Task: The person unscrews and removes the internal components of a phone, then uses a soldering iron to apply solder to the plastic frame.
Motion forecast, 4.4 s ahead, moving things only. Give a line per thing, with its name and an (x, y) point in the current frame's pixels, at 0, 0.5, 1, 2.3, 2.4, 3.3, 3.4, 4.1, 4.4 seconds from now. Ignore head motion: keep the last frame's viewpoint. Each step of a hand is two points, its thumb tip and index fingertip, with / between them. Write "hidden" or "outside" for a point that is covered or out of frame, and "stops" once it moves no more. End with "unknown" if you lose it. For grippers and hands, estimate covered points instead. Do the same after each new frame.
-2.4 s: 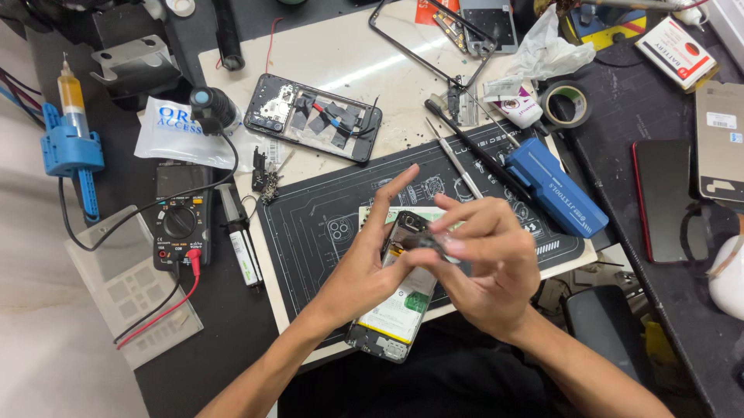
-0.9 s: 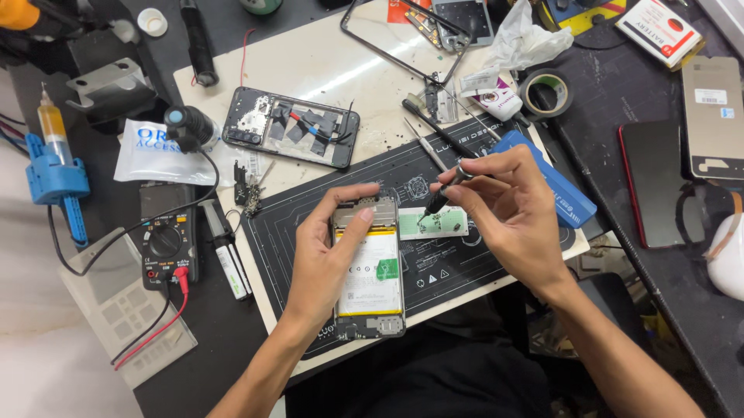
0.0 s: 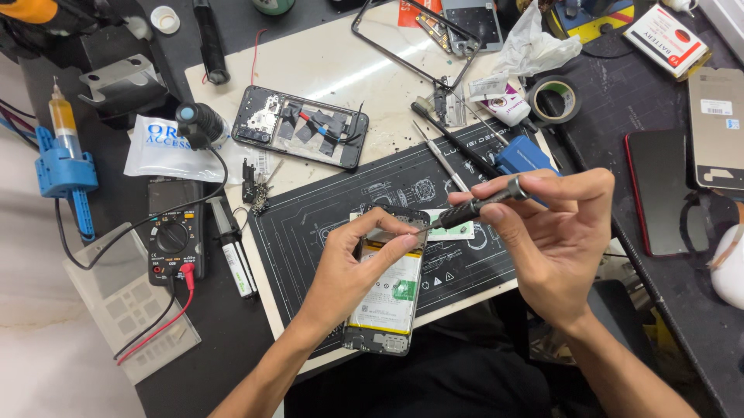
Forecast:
opened phone with white battery: (387, 284) (387, 286) (387, 284) (387, 282) (386, 280) (386, 281) (386, 281) (377, 272) (384, 283)
black precision screwdriver: (474, 208) (473, 212) (456, 239) (458, 216) (442, 211) (449, 211) (440, 212) (452, 194) (487, 187)
left hand: (411, 242)/(415, 241) (413, 244)/(418, 245) (392, 234)/(397, 177) (393, 235)/(400, 180) (390, 232)/(398, 178) (391, 235)/(399, 184) (392, 234)/(401, 183) (371, 218)/(392, 204) (405, 241)/(411, 227)
right hand: (493, 208)/(531, 180) (492, 211)/(537, 185) (465, 243)/(492, 228) (444, 223)/(479, 201) (452, 224)/(469, 207) (446, 215)/(467, 201) (437, 231)/(461, 208) (470, 192)/(488, 169) (515, 167)/(548, 153)

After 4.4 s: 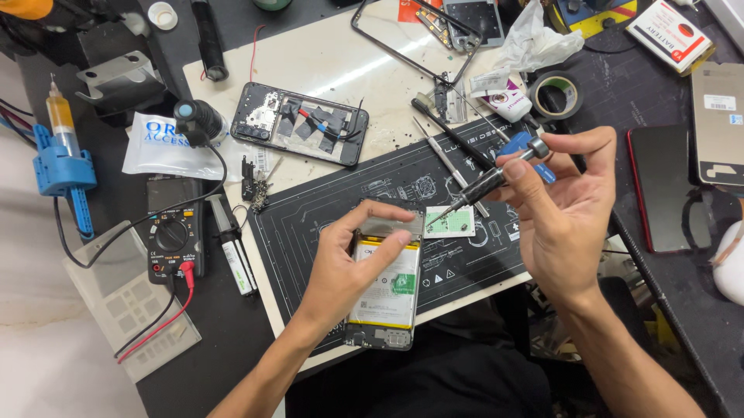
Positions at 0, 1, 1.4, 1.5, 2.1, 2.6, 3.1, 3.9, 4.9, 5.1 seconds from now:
opened phone with white battery: (385, 280) (384, 265) (381, 197) (377, 178) (372, 170) stops
black precision screwdriver: (488, 182) (464, 201) (526, 180) (520, 194) (454, 204) (450, 204) (446, 206) (437, 199) (447, 205) (444, 200)
left hand: (406, 238)/(411, 223) (413, 230)/(412, 211) (372, 178)/(351, 131) (371, 160)/(371, 127) (392, 199)/(339, 116) (393, 197)/(334, 117) (393, 202)/(336, 124) (394, 196)/(331, 120) (397, 201)/(338, 123) (394, 200)/(329, 121)
right hand: (516, 163)/(550, 148) (480, 206)/(529, 181) (548, 168)/(615, 133) (548, 179)/(619, 148) (466, 211)/(501, 190) (435, 222)/(487, 195) (434, 227)/(486, 190) (445, 209)/(468, 188) (436, 213)/(483, 190) (447, 207)/(475, 187)

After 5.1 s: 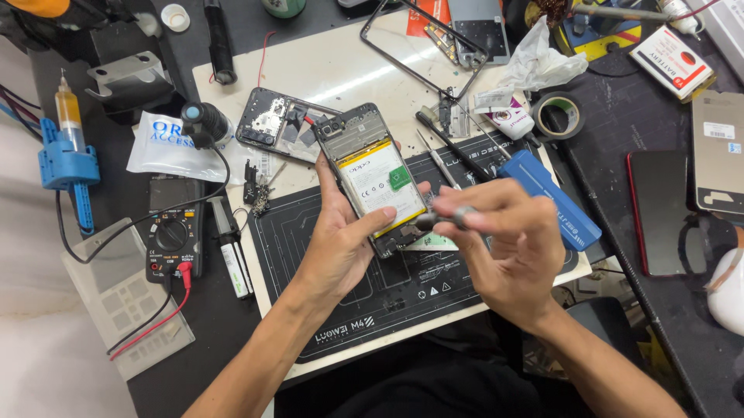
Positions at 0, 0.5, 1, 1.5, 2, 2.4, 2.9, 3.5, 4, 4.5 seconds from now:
opened phone with white battery: (374, 180) (363, 172) (348, 173) (401, 205) (399, 207) (396, 203) (384, 196) (383, 195) (381, 191) (373, 192)
black precision screwdriver: (443, 217) (447, 212) (446, 202) (508, 183) (497, 193) (495, 206) (467, 233) (451, 238) (450, 230) (446, 229)
left hand: (394, 214)/(335, 133) (385, 207)/(326, 126) (358, 179)/(308, 121) (422, 223)/(433, 203) (418, 220)/(426, 217) (405, 208)/(418, 181) (398, 203)/(396, 155) (397, 204)/(393, 158) (397, 203)/(393, 161) (391, 200)/(388, 160)
right hand: (446, 224)/(474, 206) (461, 217)/(480, 196) (455, 202)/(461, 183) (540, 163)/(578, 151) (528, 183)/(579, 171) (514, 201)/(572, 191) (488, 228)/(513, 212) (446, 263)/(480, 233) (465, 239)/(482, 218) (448, 242)/(469, 227)

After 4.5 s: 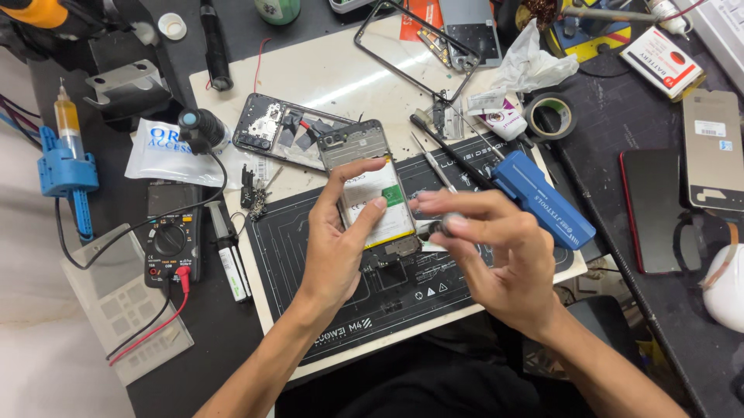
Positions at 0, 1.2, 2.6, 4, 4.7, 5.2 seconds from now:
opened phone with white battery: (369, 192) (365, 182) (382, 182) (394, 189) stops
black precision screwdriver: (439, 226) (456, 217) (472, 216) (469, 209) (472, 197) (477, 213)
left hand: (386, 200)/(382, 160) (379, 203)/(284, 126) (416, 229)/(385, 158) (375, 191)/(392, 156) (395, 253)/(376, 149) (397, 251)/(378, 149)
right hand: (442, 240)/(461, 224) (430, 237)/(430, 224) (466, 227)/(512, 204) (467, 240)/(504, 204) (490, 209)/(511, 185) (499, 212)/(531, 195)

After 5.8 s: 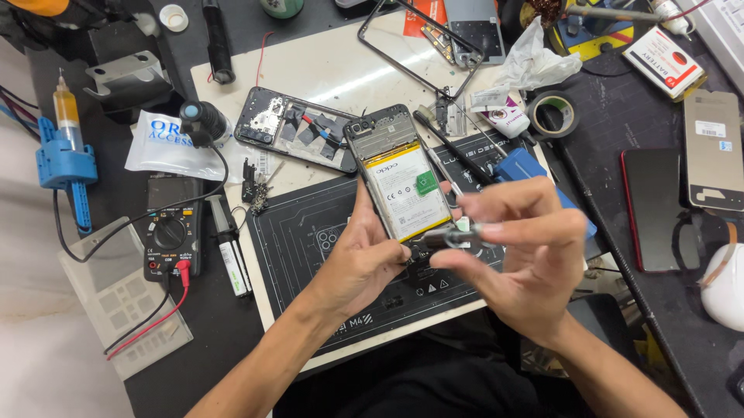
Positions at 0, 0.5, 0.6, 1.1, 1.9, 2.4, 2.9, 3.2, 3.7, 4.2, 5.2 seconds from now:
opened phone with white battery: (401, 182) (399, 180) (399, 178) (395, 177) (344, 159) (370, 177) (425, 223) (427, 225) (432, 237) (448, 265) (449, 267)
black precision screwdriver: (453, 237) (447, 227) (445, 223) (439, 224) (454, 200) (496, 181) (506, 187) (499, 199) (514, 194) (509, 185) (500, 172)
left hand: (404, 256)/(390, 154) (401, 252)/(381, 153) (403, 254)/(385, 153) (401, 252)/(381, 152) (381, 214)/(338, 130) (382, 188)/(362, 129) (440, 252)/(440, 230) (435, 241)/(437, 245) (431, 247)/(418, 180) (450, 262)/(451, 217) (450, 266)/(454, 220)
right hand: (443, 260)/(500, 217) (447, 250)/(487, 213) (452, 232)/(480, 208) (459, 236)/(475, 216) (466, 191)/(477, 172) (517, 158)/(551, 144) (532, 171)/(574, 150) (527, 182)/(572, 158) (539, 187)/(589, 167) (520, 187)/(563, 174) (505, 183)/(551, 161)

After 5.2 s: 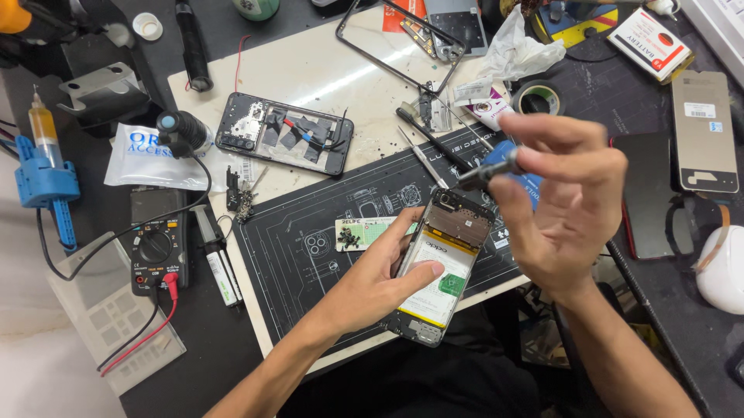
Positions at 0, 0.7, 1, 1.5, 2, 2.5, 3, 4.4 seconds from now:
opened phone with white battery: (441, 268) (441, 268) (439, 266) (344, 196) (346, 197) (358, 202) (381, 216) (407, 234)
black precision screwdriver: (487, 172) (487, 171) (483, 170) (473, 168) (431, 205) (438, 196) (472, 179) (487, 199)
left hand: (442, 268)/(445, 219) (440, 268)/(441, 220) (440, 267)/(440, 219) (345, 192)/(301, 138) (344, 188)/(340, 141) (360, 193)/(376, 176) (396, 217)/(407, 208) (414, 230)/(417, 236)
right hand: (492, 183)/(539, 160) (500, 180)/(542, 159) (504, 176)/(533, 160) (489, 160)/(511, 134) (436, 199)/(439, 176) (449, 190)/(456, 166) (489, 165)/(516, 139) (505, 195)/(565, 166)

